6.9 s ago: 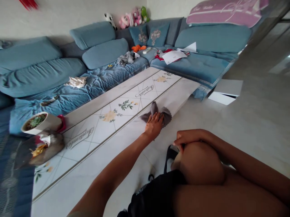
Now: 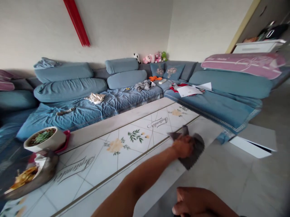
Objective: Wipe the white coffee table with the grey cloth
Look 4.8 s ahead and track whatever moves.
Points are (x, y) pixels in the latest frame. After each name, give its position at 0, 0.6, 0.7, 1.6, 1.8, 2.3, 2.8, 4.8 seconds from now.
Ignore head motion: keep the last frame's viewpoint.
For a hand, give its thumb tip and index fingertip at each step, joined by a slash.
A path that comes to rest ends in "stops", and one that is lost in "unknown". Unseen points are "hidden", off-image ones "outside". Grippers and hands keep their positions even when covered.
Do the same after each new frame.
grey cloth: (189, 147) (123, 133) (145, 138) (132, 161) (117, 196) (124, 153) (109, 185) (157, 164)
left hand: (192, 147)/(193, 142) (129, 132)/(127, 128) (152, 140)/(148, 133) (136, 161)/(138, 152) (124, 193)/(127, 178) (129, 152)/(131, 147) (114, 181)/(120, 171) (160, 166)/(160, 156)
right hand: (178, 212)/outside (177, 212)/outside (179, 213)/outside (179, 214)/outside (179, 213)/outside (175, 208)/outside (174, 208)/outside unknown

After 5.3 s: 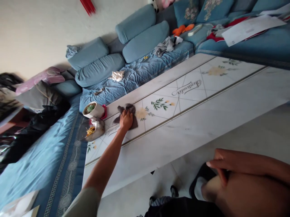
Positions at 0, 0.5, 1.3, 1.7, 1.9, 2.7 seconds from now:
grey cloth: (127, 116) (165, 148) (177, 130) (153, 153) (189, 130) (185, 132)
left hand: (132, 114)/(130, 110) (166, 156)/(171, 144) (182, 132)/(183, 122) (157, 162)/(162, 148) (197, 140)/(197, 128) (193, 142)/(190, 130)

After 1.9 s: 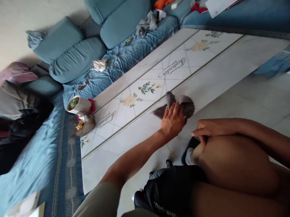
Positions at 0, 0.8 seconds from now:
left hand: (184, 116)/(183, 106) (180, 119)/(177, 109)
right hand: (191, 136)/(206, 148) (195, 135)/(211, 152)

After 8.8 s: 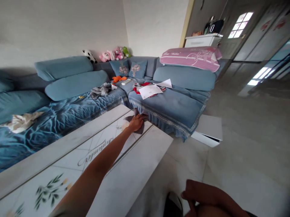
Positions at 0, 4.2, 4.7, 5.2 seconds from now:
grey cloth: (137, 123) outside outside outside
left hand: (142, 121)/(144, 117) outside outside outside

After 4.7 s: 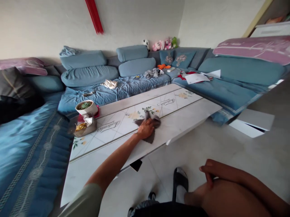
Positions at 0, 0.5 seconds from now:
grey cloth: (149, 127) (140, 148)
left hand: (153, 127)/(155, 122) (144, 153)/(148, 145)
right hand: (199, 169)/(212, 190) (191, 161)/(201, 178)

